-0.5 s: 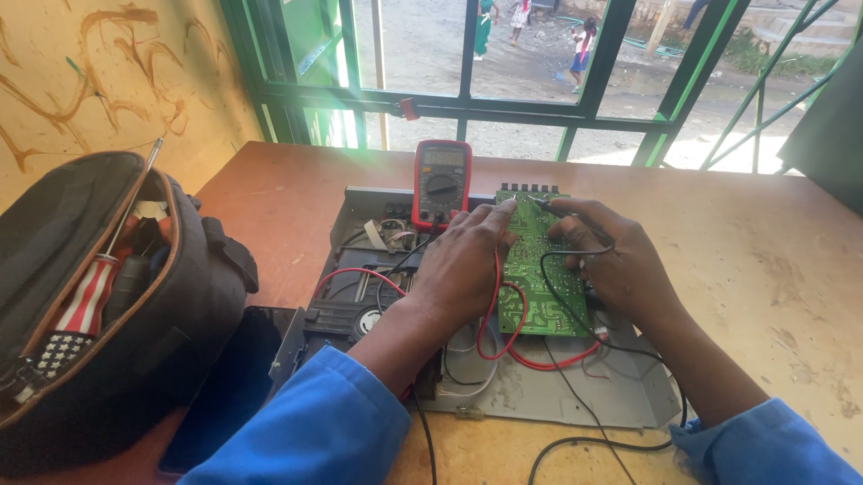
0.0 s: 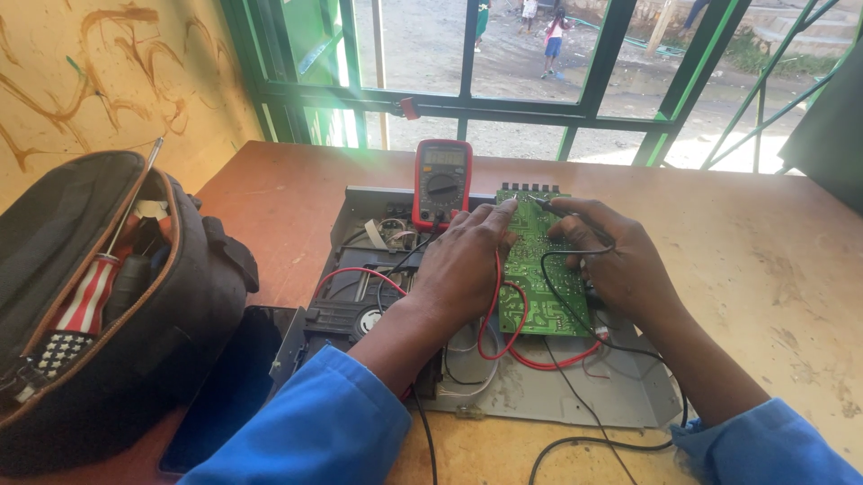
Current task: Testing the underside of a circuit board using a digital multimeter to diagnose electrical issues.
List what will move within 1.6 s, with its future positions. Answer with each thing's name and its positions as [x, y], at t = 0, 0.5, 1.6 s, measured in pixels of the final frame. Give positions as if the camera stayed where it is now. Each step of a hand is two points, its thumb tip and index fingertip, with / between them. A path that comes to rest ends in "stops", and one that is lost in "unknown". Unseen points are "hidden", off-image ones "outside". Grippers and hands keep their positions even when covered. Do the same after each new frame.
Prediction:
black multimeter probe: [561, 213] [610, 219] [605, 233]
right hand: [566, 215]/[554, 204] [603, 208]/[590, 196] [585, 223]/[580, 211]

